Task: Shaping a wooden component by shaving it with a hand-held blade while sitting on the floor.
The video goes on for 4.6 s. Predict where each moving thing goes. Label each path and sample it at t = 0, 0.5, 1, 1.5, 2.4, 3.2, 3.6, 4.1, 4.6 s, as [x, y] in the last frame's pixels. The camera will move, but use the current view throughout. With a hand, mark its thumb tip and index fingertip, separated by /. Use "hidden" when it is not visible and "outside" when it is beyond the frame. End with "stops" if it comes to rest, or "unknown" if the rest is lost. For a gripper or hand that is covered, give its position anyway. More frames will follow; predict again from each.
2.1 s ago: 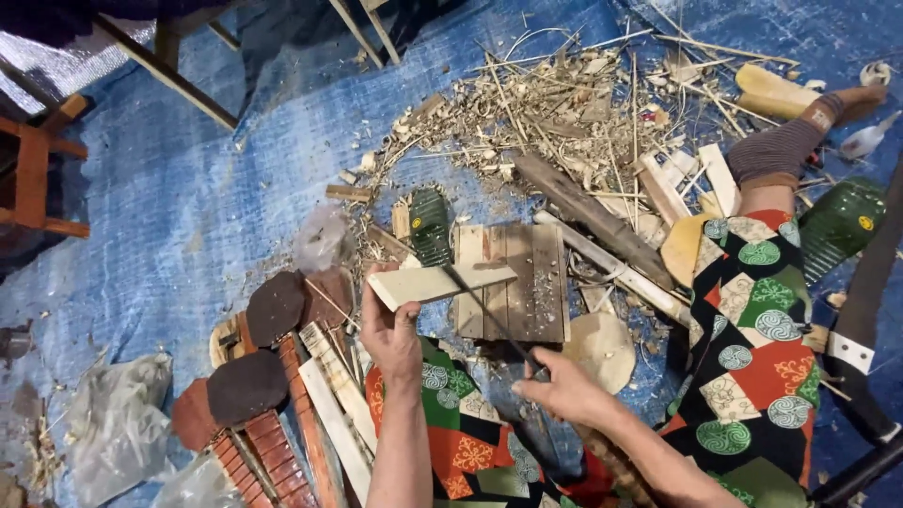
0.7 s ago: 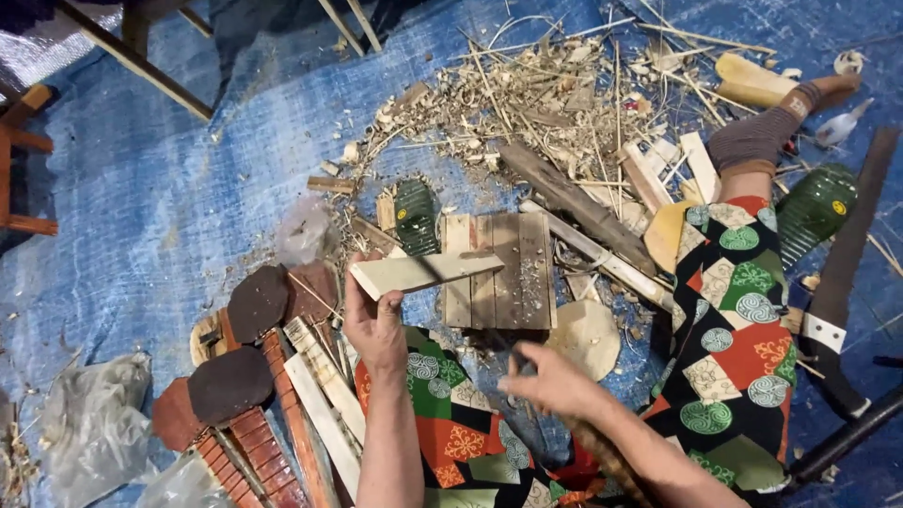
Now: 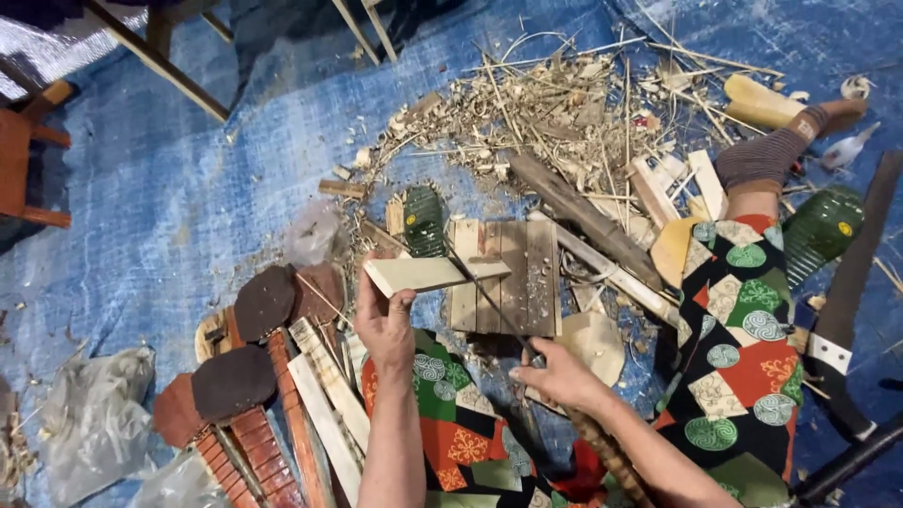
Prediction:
hooked machete with wooden handle: [533, 351] [538, 348] [535, 355] [534, 352] [529, 372] [536, 352] [530, 367] [534, 351] [534, 347]
right hand: [520, 373]/[526, 368] [519, 369]/[528, 363] [521, 378]/[529, 371] [516, 374]/[522, 372] [515, 392]/[523, 387] [521, 370]/[528, 363] [515, 389]/[524, 383] [519, 369]/[527, 365] [519, 369]/[526, 367]

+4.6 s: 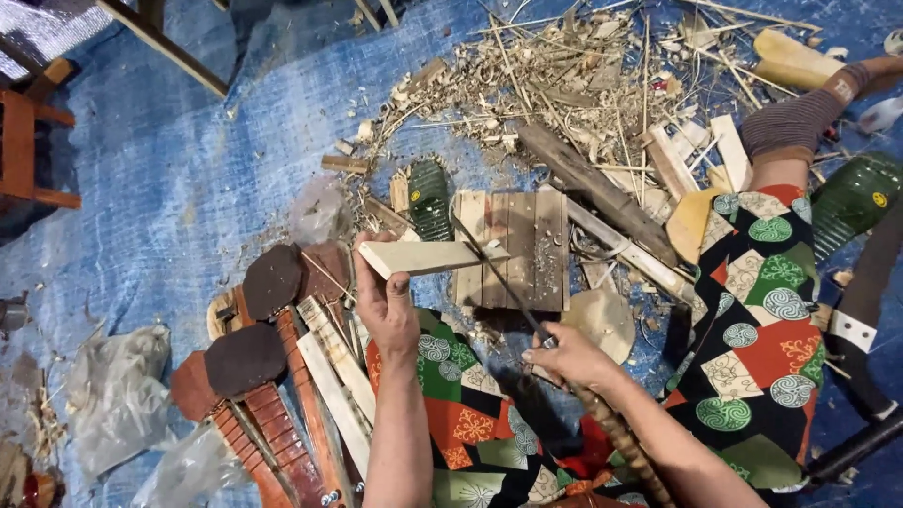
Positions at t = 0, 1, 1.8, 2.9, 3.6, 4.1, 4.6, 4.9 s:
hooked machete with wooden handle: [543, 336] [531, 359] [537, 350] [536, 340] [538, 340] [531, 368] [539, 339] [534, 361]
right hand: [528, 358]/[535, 356] [514, 386]/[522, 380] [520, 369]/[528, 368] [521, 361]/[529, 356] [523, 361]/[531, 353] [515, 384]/[523, 381] [526, 358]/[532, 354] [523, 384]/[527, 376]

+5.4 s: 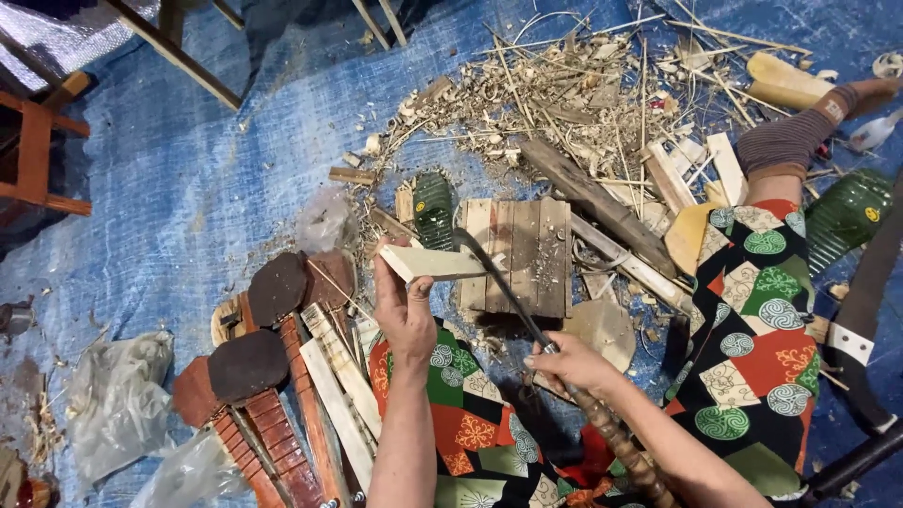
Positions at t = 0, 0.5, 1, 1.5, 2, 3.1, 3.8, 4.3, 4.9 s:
pale wooden plank: [436, 264] [435, 256] [438, 257] [436, 257] [437, 254] [447, 244] [445, 243] [417, 242] [381, 243]
hooked machete with wooden handle: [546, 344] [546, 340] [542, 350] [546, 339] [543, 340] [555, 341] [551, 338] [527, 331] [521, 334]
left hand: [430, 274]/[382, 239] [425, 268]/[377, 232] [432, 267]/[385, 231] [432, 264]/[382, 227] [429, 262]/[381, 225] [423, 208]/[409, 210] [414, 204]/[406, 206] [381, 203]/[374, 206] [381, 207]/[373, 209]
right hand: [532, 362]/[537, 357] [533, 360]/[540, 356] [528, 372]/[534, 368] [531, 355]/[536, 350] [529, 367]/[534, 361] [545, 366]/[551, 356] [546, 361]/[548, 348] [526, 351]/[525, 341] [512, 351]/[516, 346]

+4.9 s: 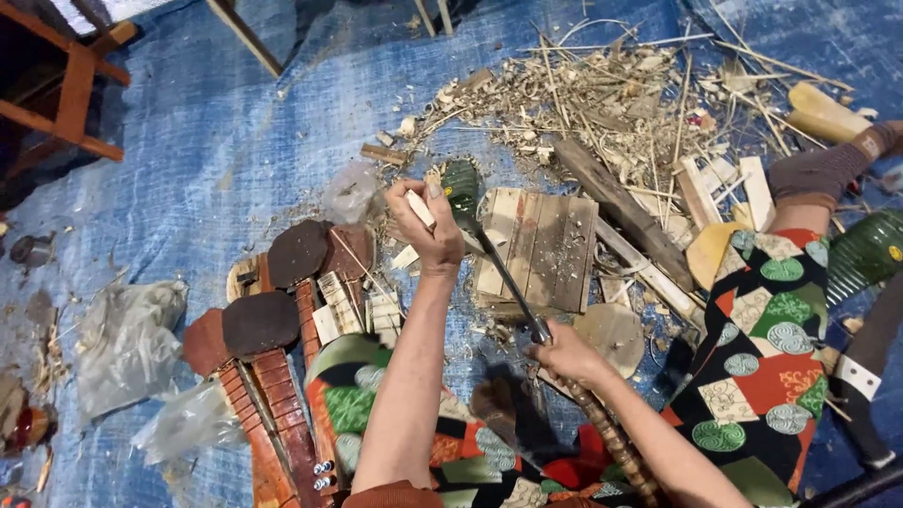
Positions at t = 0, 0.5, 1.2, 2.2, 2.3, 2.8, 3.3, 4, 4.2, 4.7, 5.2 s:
pale wooden plank: [426, 217] [428, 222] [423, 215] [450, 217] [452, 215] [428, 211] [451, 221] [455, 221] [431, 210] [427, 200] [427, 202]
right hand: [530, 347]/[534, 342] [529, 347]/[533, 339] [535, 357]/[543, 349] [539, 361]/[550, 339] [545, 356]/[551, 346] [543, 359]/[548, 351] [541, 350]/[550, 346] [547, 356]/[554, 347] [539, 353]/[547, 348] [536, 361]/[552, 355] [543, 350]/[550, 345]

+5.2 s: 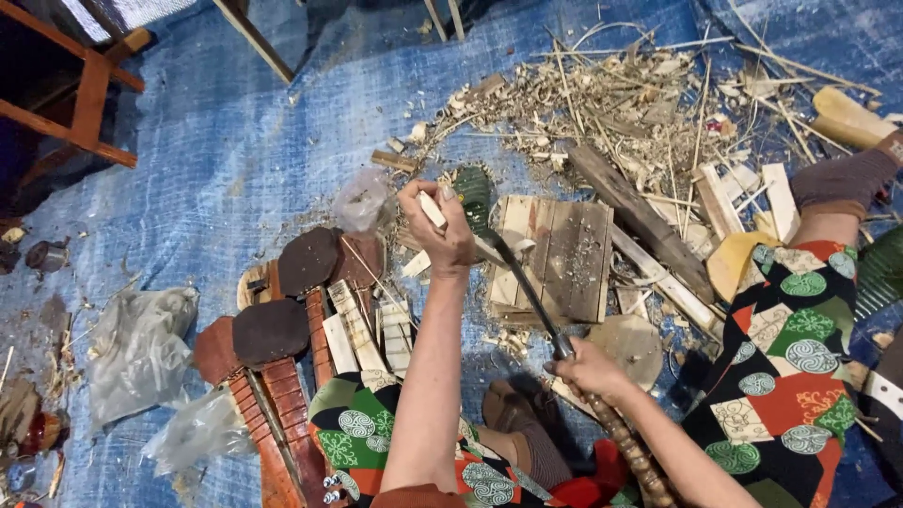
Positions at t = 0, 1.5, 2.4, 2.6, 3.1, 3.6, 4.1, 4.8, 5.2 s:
pale wooden plank: [437, 216] [436, 215] [466, 232] [465, 230] [460, 226] [459, 226] [446, 232] [443, 233] [453, 244]
left hand: [445, 184]/[437, 186] [447, 184]/[435, 183] [447, 181]/[434, 179] [448, 183]/[437, 181] [432, 183]/[422, 179] [432, 183]/[423, 181] [419, 192]/[408, 189] [412, 200]/[405, 194] [426, 205]/[416, 205]

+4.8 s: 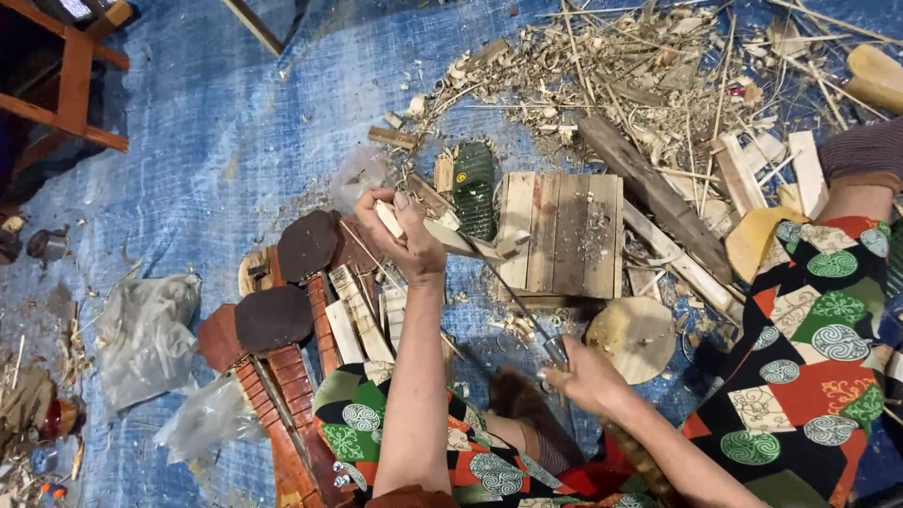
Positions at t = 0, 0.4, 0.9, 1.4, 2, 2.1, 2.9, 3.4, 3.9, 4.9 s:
pale wooden plank: [436, 234] [446, 246] [442, 237] [447, 242] [446, 249] [447, 249] [412, 253] [409, 263] [409, 266] [397, 282]
hooked machete with wooden handle: [556, 350] [569, 348] [562, 356] [568, 350] [570, 351] [568, 348] [561, 377] [575, 362] [571, 377] [568, 393]
left hand: [401, 202]/[395, 195] [417, 206]/[407, 206] [409, 196]/[401, 195] [411, 193]/[401, 196] [405, 210]/[400, 204] [408, 211]/[403, 204] [325, 215]/[322, 207] [291, 223]/[291, 211] [287, 227]/[285, 212] [285, 238]/[285, 229]
right hand: [549, 375]/[561, 362] [555, 369]/[567, 365] [553, 381]/[564, 374] [556, 374]/[566, 370] [558, 373]/[565, 369] [556, 372]/[566, 370] [555, 406]/[568, 376] [559, 388]/[569, 385] [561, 407]/[567, 394] [560, 423]/[572, 399]

